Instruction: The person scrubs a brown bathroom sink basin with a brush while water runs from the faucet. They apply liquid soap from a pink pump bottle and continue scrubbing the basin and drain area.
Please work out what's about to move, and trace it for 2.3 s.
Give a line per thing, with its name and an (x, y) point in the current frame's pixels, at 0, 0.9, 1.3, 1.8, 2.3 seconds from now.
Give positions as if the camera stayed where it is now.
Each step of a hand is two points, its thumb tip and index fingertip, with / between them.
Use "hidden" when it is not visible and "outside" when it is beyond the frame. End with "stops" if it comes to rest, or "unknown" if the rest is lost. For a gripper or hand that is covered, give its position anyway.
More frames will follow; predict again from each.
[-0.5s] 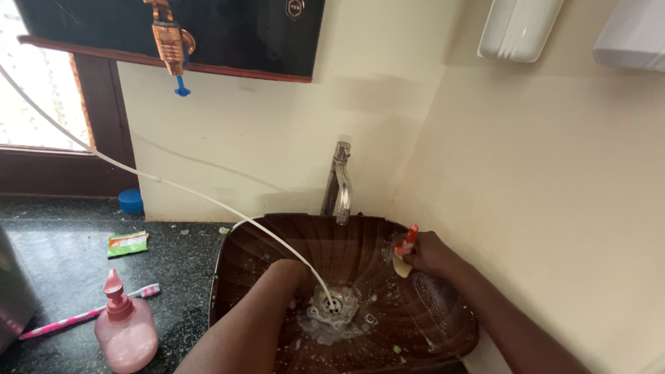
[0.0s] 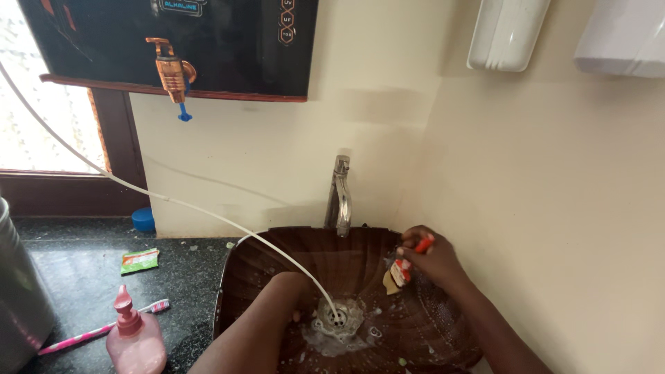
red-handled scrubbing brush: (403, 268) (391, 277) (332, 259) (408, 253) (299, 264)
right hand: (401, 252)/(406, 241) (420, 299)/(417, 291) (352, 294)/(353, 291) (421, 282)/(423, 272) (331, 289)/(328, 281)

